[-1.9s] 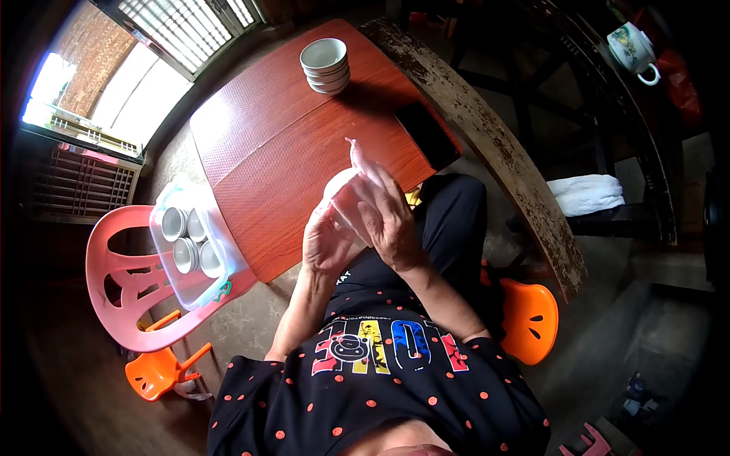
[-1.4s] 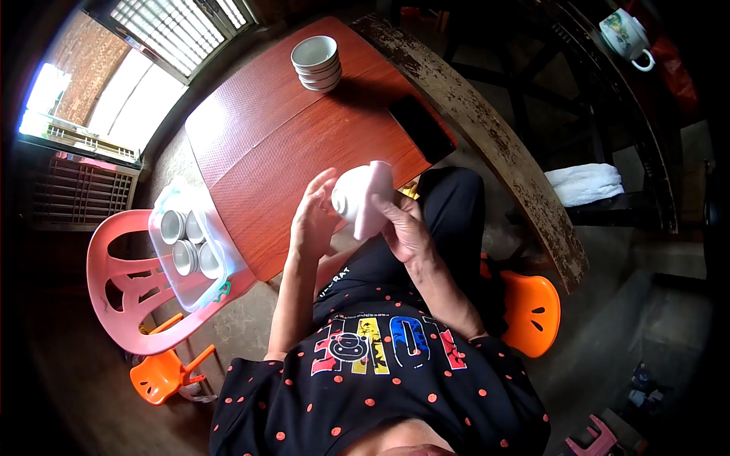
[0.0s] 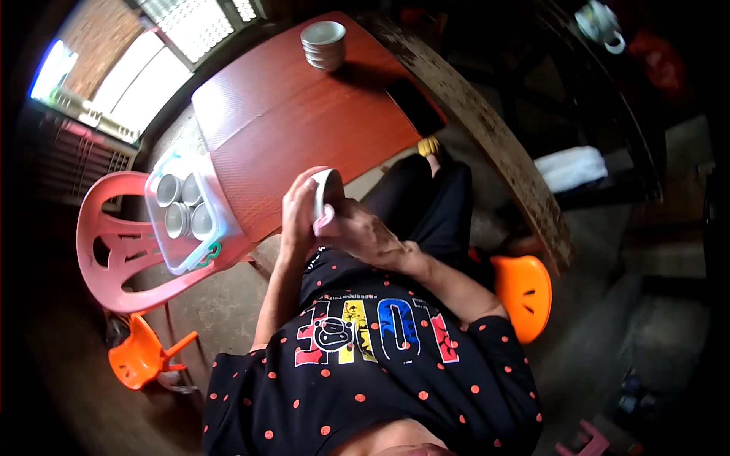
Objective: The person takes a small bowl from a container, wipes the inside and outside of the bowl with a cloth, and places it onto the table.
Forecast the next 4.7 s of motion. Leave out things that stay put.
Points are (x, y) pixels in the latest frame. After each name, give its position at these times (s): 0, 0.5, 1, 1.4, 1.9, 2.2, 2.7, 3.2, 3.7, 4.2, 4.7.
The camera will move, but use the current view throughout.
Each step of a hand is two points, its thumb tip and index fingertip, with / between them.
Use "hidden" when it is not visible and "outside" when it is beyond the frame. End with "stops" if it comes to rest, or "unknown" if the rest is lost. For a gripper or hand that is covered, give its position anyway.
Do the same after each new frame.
small white bowl: (326, 194) (306, 216) (313, 229) (317, 239) (320, 238) (303, 238) (298, 229) (295, 226) (283, 239) (272, 241) (286, 230)
pink cloth: (327, 221) (311, 248) (324, 238) (327, 273) (342, 245) (323, 254) (307, 250) (315, 230) (302, 242) (290, 249) (284, 258)
left hand: (310, 181)/(326, 170) (297, 203)/(308, 197) (300, 212)/(312, 203) (304, 233)/(317, 216) (317, 239)/(317, 215) (305, 239)/(293, 214) (279, 218)/(292, 206) (296, 237)/(280, 202) (274, 243)/(278, 209) (264, 250)/(266, 213) (267, 217)/(286, 210)
right hand: (329, 234)/(322, 214) (320, 265)/(310, 249) (332, 239)/(322, 246) (331, 284)/(319, 277) (348, 255)/(332, 247) (326, 267)/(318, 257) (311, 270)/(302, 257) (317, 250)/(307, 237) (305, 267)/(294, 256) (295, 274)/(286, 262) (292, 273)/(278, 257)

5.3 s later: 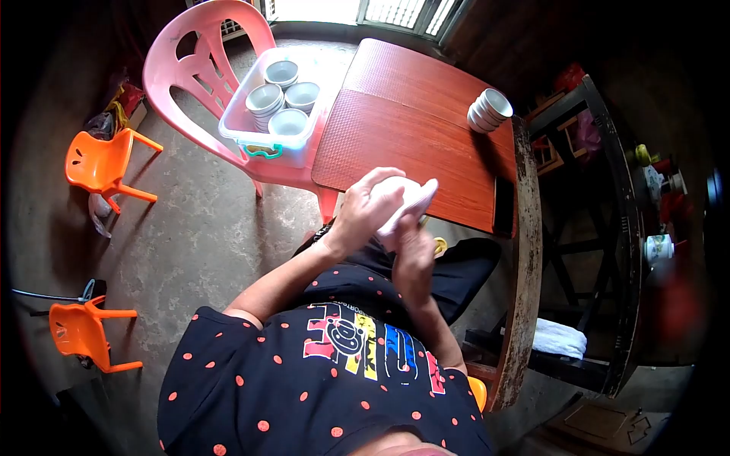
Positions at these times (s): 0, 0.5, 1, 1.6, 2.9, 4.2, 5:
pink cloth: (409, 211) (402, 216) (400, 216) (396, 221) (395, 234) (396, 224) (368, 232)
left hand: (400, 195)/(400, 179) (401, 190)/(412, 187) (397, 188)/(409, 193) (397, 183)/(405, 181) (399, 186)/(411, 199) (399, 188)/(403, 178) (391, 176)/(405, 192)
right hand: (409, 221)/(388, 215) (390, 230)/(386, 211) (374, 230)/(390, 206) (381, 237)/(376, 231) (383, 242)/(384, 235) (378, 236)/(384, 221) (360, 250)/(366, 229)

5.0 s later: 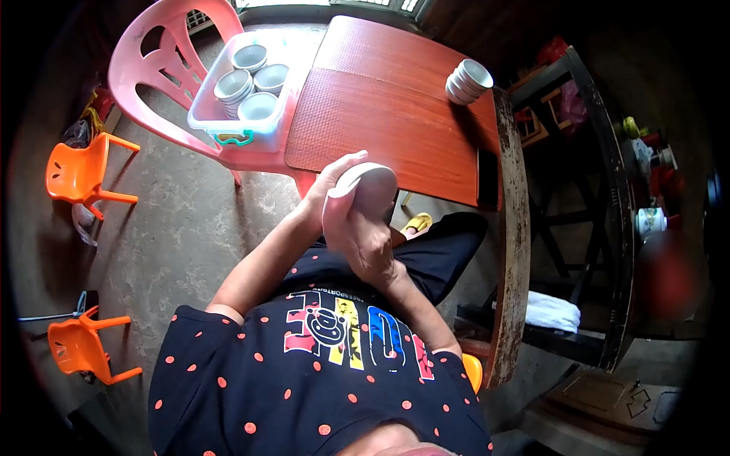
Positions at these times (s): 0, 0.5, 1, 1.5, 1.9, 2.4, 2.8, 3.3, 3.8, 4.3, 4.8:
small white bowl: (367, 189) (357, 175) (355, 177) (358, 170) (367, 171) (389, 206) (413, 227) (407, 232) (401, 238) (396, 244) (398, 230)
pink cloth: (343, 213) (360, 192) (358, 213) (344, 209) (375, 186) (425, 214) (455, 217) (361, 224) (374, 227) (411, 216) (434, 195)
left hand: (364, 153)/(380, 168) (343, 140)/(361, 151) (349, 157)/(365, 148) (346, 144)/(371, 150) (380, 189)/(385, 148) (381, 246)/(406, 163) (375, 222)/(403, 205) (369, 207)/(382, 190) (373, 233)/(387, 203) (377, 241)/(398, 224) (371, 225)/(398, 215)
right hand: (337, 233)/(341, 210) (339, 212)/(341, 187) (343, 226)/(336, 206) (317, 229)/(332, 195) (366, 190)/(368, 169) (428, 204)/(399, 205) (477, 204)/(439, 187) (360, 220)/(377, 192) (382, 211)/(387, 194) (408, 195)/(384, 165) (392, 216)/(427, 159)

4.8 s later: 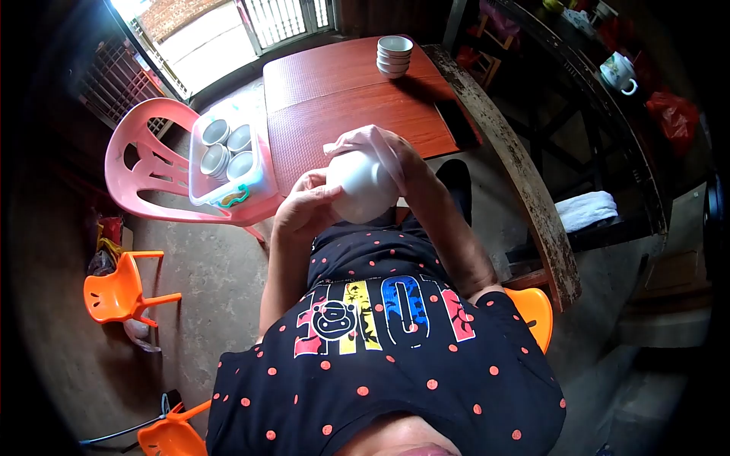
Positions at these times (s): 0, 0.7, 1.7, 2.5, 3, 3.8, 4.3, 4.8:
small white bowl: (362, 186) (320, 146) (316, 150) (350, 190) (356, 172) (335, 177) (353, 165) (338, 170)
pink cloth: (375, 147) (338, 154) (355, 153) (351, 172) (359, 135) (321, 148) (352, 123) (327, 131)
left hand: (335, 189)/(357, 175) (295, 163)/(317, 141) (294, 155)/(311, 138) (339, 197)/(353, 176) (340, 180)/(355, 168) (301, 169)/(322, 150) (352, 192)/(359, 176) (307, 166)/(330, 144)
right hand: (357, 180)/(352, 125) (320, 171)/(346, 115) (359, 158)/(354, 138) (348, 160)/(322, 154) (357, 155)/(346, 138) (321, 166)/(313, 136) (356, 143)/(342, 136) (340, 145)/(324, 130)

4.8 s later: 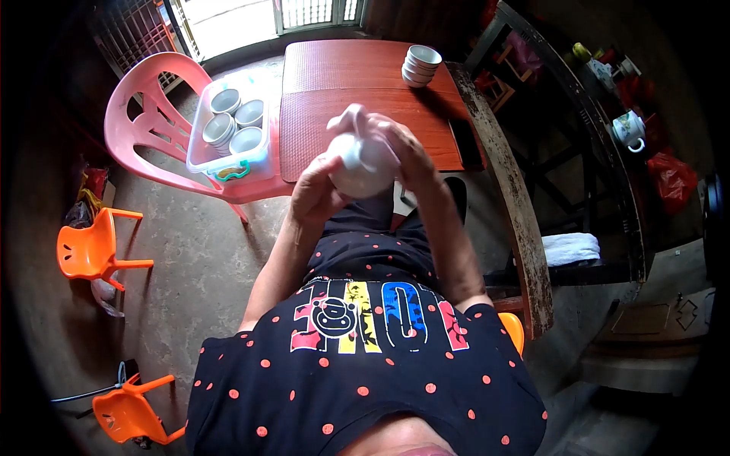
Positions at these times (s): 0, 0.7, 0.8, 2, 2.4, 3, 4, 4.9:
small white bowl: (362, 166) (370, 156) (368, 147) (364, 159) (340, 160) (339, 168) (331, 165) (339, 155)
pink cloth: (359, 125) (381, 120) (391, 117) (386, 127) (361, 157) (324, 198) (337, 187) (336, 186)
left hand: (334, 155)/(357, 139) (372, 182)/(377, 163) (377, 183)/(378, 171) (321, 149)/(348, 140) (328, 145)/(336, 130) (322, 141)/(339, 143) (314, 138)/(332, 139) (303, 129)/(345, 129)
right hand: (370, 142)/(356, 124) (397, 119)/(366, 118) (398, 120)/(364, 118) (407, 126)/(371, 125) (368, 150)/(352, 154) (322, 218)/(327, 181) (337, 210)/(326, 192) (351, 193)/(338, 174)

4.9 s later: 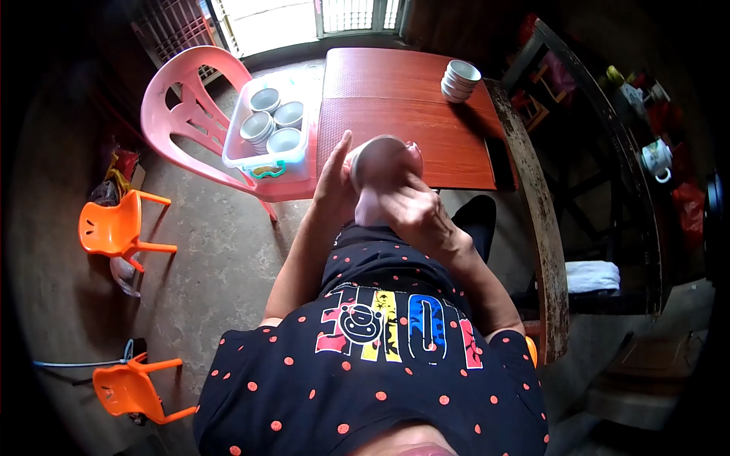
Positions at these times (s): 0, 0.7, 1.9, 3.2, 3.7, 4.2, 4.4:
small white bowl: (380, 165) (371, 180) (377, 173) (397, 153) (410, 173) (420, 186) (423, 191)
pink cloth: (374, 196) (374, 195) (359, 194) (412, 166) (448, 147) (373, 187) (429, 158)
left hand: (346, 136)/(387, 140) (357, 141)/(388, 151) (354, 147)/(377, 142) (390, 175)/(388, 136) (375, 165)/(399, 154) (399, 203)/(402, 176) (414, 211)/(422, 194)
right hand: (388, 204)/(377, 185) (376, 212)/(367, 199) (362, 223)/(353, 203) (411, 169)/(400, 164) (466, 148)/(449, 145) (388, 174)/(390, 154) (424, 177)/(415, 147)

